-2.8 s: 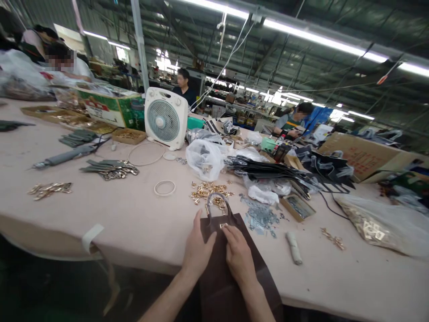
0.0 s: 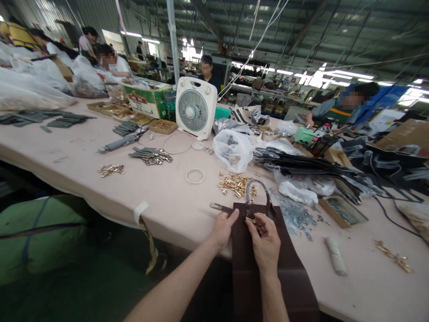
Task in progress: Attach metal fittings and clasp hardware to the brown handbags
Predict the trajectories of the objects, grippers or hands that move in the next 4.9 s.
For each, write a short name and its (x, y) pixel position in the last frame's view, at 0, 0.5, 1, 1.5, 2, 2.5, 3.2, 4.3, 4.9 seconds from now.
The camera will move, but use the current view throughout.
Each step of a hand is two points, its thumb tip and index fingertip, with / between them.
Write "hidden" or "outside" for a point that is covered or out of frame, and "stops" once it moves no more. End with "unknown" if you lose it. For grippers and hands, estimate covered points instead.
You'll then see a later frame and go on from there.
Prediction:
brown handbag panel with handle: (268, 264) (268, 264) (267, 263) (266, 261) (267, 263) (267, 258) (255, 251) (256, 261) (256, 263)
brown strap with metal clasp plate: (222, 207) (223, 207) (223, 208) (224, 209) (226, 213) (224, 210) hidden hidden (216, 214)
small gold metal fitting: (249, 220) (246, 221) (246, 219) (246, 214) (243, 214) (239, 219) (232, 226) (231, 225) (230, 221)
right hand: (250, 221)/(254, 215) (252, 223)/(249, 211) (251, 222)/(248, 212) (246, 220)/(247, 212) (245, 219)/(245, 213) (247, 223)/(244, 211) (262, 201)/(260, 198) (259, 204)/(257, 203) (278, 217)/(277, 215)

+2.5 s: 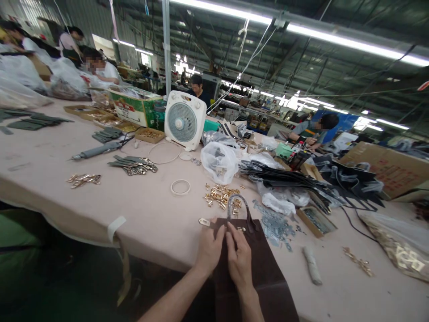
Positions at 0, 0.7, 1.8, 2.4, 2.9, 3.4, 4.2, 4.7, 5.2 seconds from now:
brown handbag panel with handle: (250, 273) (238, 267) (240, 278) (239, 280) stops
brown strap with metal clasp plate: (208, 224) hidden hidden (200, 228) hidden hidden (262, 222) (264, 223) (266, 224)
small gold metal fitting: (224, 233) (217, 241) (215, 239) (215, 235) hidden hidden hidden hidden hidden
left hand: (222, 226)/(224, 222) (213, 237)/(219, 241) (209, 224)/(214, 226) (209, 223)/(208, 218) (245, 224)/(249, 224) (254, 226)/(255, 227) (242, 221)/(239, 222) (248, 220)/(241, 223) (247, 220)/(242, 224)
right hand: (231, 236)/(229, 224) (246, 213)/(244, 210) (243, 216)/(242, 216) (260, 229)/(260, 227) (263, 234)/(265, 235) (250, 235)/(249, 233) (256, 228)/(256, 228) stops

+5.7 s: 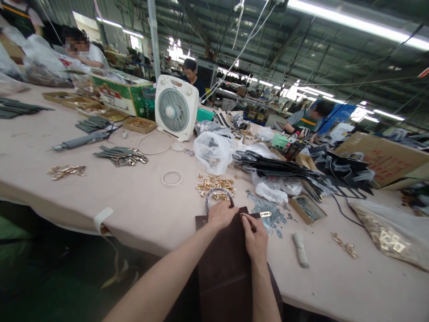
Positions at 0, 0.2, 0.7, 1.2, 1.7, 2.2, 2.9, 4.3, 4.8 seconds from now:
brown handbag panel with handle: (226, 266) (226, 267) (245, 277) (297, 312) (265, 309) (270, 305) (245, 290) (246, 285) (249, 280)
brown strap with metal clasp plate: (259, 216) (256, 215) (239, 243) outside (207, 279) hidden hidden (197, 245) (197, 245)
small gold metal fitting: (242, 215) (243, 218) (259, 238) hidden hidden hidden hidden hidden hidden
left hand: (237, 208)/(233, 212) (242, 208)/(235, 212) (268, 211)/(250, 219) (279, 255)/(286, 267) (243, 228)/(248, 241) unknown
right hand: (245, 218)/(244, 215) (259, 224)/(260, 217) (288, 248)/(261, 250) (293, 255)/(269, 247) (303, 257)/(285, 235) (287, 252)/(276, 231) (256, 235)/(255, 222) (261, 240)/(256, 232) (260, 218)/(254, 213)

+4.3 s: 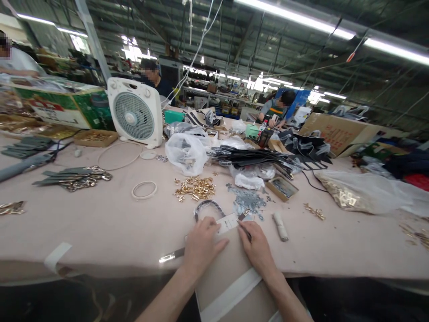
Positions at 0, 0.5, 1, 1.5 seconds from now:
left hand: (224, 241)/(221, 228) (223, 241)/(221, 227) (222, 242)/(219, 228) (231, 235)/(230, 225)
right hand: (241, 230)/(237, 224) (239, 208)/(234, 205) (235, 210)/(234, 207) (243, 214)/(241, 211)

